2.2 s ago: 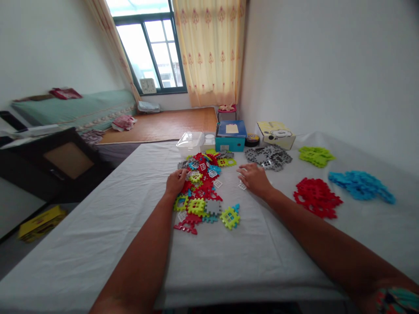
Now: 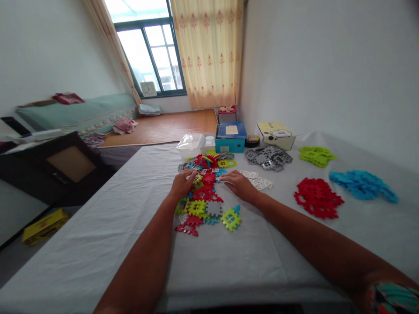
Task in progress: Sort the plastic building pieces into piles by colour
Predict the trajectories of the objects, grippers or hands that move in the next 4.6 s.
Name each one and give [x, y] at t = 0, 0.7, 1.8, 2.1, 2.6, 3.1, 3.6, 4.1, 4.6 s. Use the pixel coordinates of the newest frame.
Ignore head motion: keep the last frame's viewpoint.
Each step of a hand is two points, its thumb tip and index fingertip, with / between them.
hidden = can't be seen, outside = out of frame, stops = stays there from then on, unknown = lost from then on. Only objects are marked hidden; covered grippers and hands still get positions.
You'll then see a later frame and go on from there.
left hand: [196, 172]/[199, 175] [203, 177]/[207, 173] [185, 175]/[188, 173] stops
right hand: [225, 183]/[220, 182] [220, 191]/[216, 186] [226, 189]/[216, 184] [224, 191]/[216, 189] [226, 193]/[220, 192] [224, 196]/[218, 189] [224, 193]/[224, 190] [229, 179]/[226, 171] [220, 176]/[219, 172]

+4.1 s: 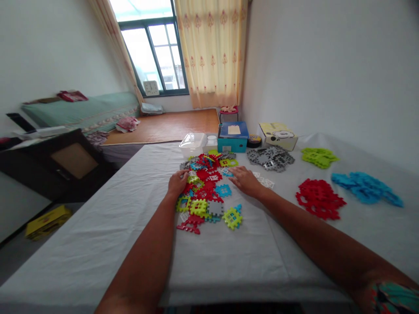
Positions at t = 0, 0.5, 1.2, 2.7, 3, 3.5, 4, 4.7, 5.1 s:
right hand: [231, 178]/[228, 171] [222, 175]/[221, 171] [234, 167]/[233, 168] [212, 181]/[211, 178] [214, 180]/[210, 177] [218, 182]/[213, 182] [219, 184]/[213, 180] [215, 179]/[215, 176] [216, 182]/[216, 176]

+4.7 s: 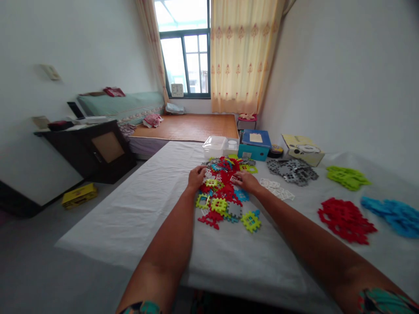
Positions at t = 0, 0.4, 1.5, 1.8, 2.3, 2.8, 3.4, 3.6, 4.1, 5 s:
small white window piece: hidden hidden [202, 173] [208, 175] [240, 183] hidden hidden hidden hidden hidden
left hand: [205, 170]/[207, 168] [206, 171]/[207, 167] [206, 171]/[206, 169] [209, 178]/[207, 174] [242, 187]/[240, 184] [205, 175]/[206, 174] [203, 177]/[203, 178] [215, 170]/[215, 171] [208, 176]/[207, 173] [209, 185]/[208, 183]
right hand: [234, 182]/[233, 179] [234, 184]/[235, 179] [265, 172]/[262, 169] [256, 181]/[250, 179] [243, 184]/[240, 180] [266, 175]/[264, 172] [261, 179]/[255, 177] [255, 180]/[250, 176] [264, 178]/[263, 178] [259, 180]/[255, 178]

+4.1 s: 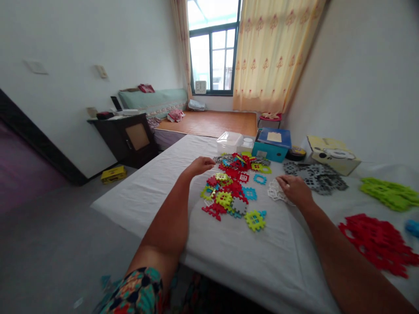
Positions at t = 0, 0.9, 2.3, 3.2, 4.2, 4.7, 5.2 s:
small white window piece: hidden hidden [217, 164] [249, 181] hidden hidden hidden
lime green frame piece: hidden hidden hidden hidden [249, 178] [345, 166] hidden
left hand: [217, 168]/[217, 166] [218, 178]/[217, 176] [215, 168]/[217, 167] [248, 185]/[246, 182] [245, 187]/[245, 184] [237, 171]/[239, 170] [221, 172]/[222, 172]
right hand: [277, 179]/[276, 179] [270, 180]/[266, 177] [294, 173]/[290, 175] [251, 184]/[252, 178] [259, 177]/[256, 172] [341, 166]/[339, 165] unknown

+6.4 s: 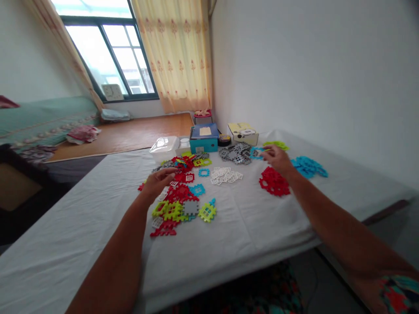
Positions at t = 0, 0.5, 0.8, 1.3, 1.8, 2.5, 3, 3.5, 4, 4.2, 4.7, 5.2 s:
grey toothed square piece: [191, 208] [192, 209] hidden hidden hidden hidden hidden hidden [172, 179] [174, 177] [230, 155] hidden
lime green toothed square piece: [208, 213] [208, 213] [208, 213] [175, 197] [170, 194] stops
red building piece: hidden hidden hidden hidden hidden [187, 181] [235, 160] hidden hidden hidden hidden hidden
left hand: [178, 175]/[179, 171] [185, 219]/[197, 203] [181, 203]/[189, 192] [165, 175]/[169, 170] [167, 175]/[172, 171] [183, 185]/[185, 184] [182, 184]/[185, 183] [168, 189]/[171, 181] [168, 180]/[170, 181] [170, 177]/[173, 175] [178, 178]/[181, 176] [167, 180]/[170, 178]
right hand: [264, 155]/[264, 151] [272, 160]/[268, 152] [223, 195]/[217, 188] [178, 209]/[170, 199] [190, 175]/[187, 173] [193, 183]/[190, 178] [238, 165]/[238, 162] [232, 181]/[231, 179] [201, 193]/[198, 193] [201, 187]/[197, 183] [226, 155]/[226, 154] [204, 171]/[201, 168]

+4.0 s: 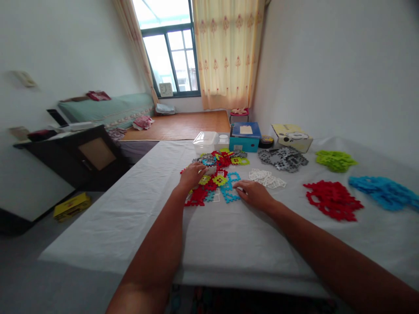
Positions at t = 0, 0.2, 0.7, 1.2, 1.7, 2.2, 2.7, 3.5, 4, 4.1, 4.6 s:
grey toothed square piece: [210, 170] [213, 168] [272, 157] hidden hidden hidden hidden hidden hidden hidden hidden
lime green toothed square piece: [220, 180] [220, 180] [220, 180] [220, 180] [229, 178] [288, 164] [331, 154] hidden hidden hidden hidden
lime green toothed square piece: hidden hidden hidden hidden hidden [206, 176] [201, 164] [311, 160] hidden hidden hidden
left hand: [208, 169]/[208, 171] [211, 167]/[212, 166] [219, 170]/[220, 169] [206, 170]/[209, 169] [206, 173]/[208, 174] [210, 181]/[211, 177] [208, 165]/[211, 162] [213, 166]/[215, 164] [193, 167]/[195, 165] [196, 173]/[196, 171] [203, 178]/[203, 165]
right hand: [238, 189]/[234, 189] [239, 184]/[235, 179] [269, 157]/[268, 155] [243, 169]/[240, 165] [228, 182]/[225, 179] [286, 161]/[285, 162] [307, 151]/[306, 148] [310, 159]/[311, 160] [300, 158]/[299, 150] [276, 167]/[272, 159] [241, 187]/[235, 183]

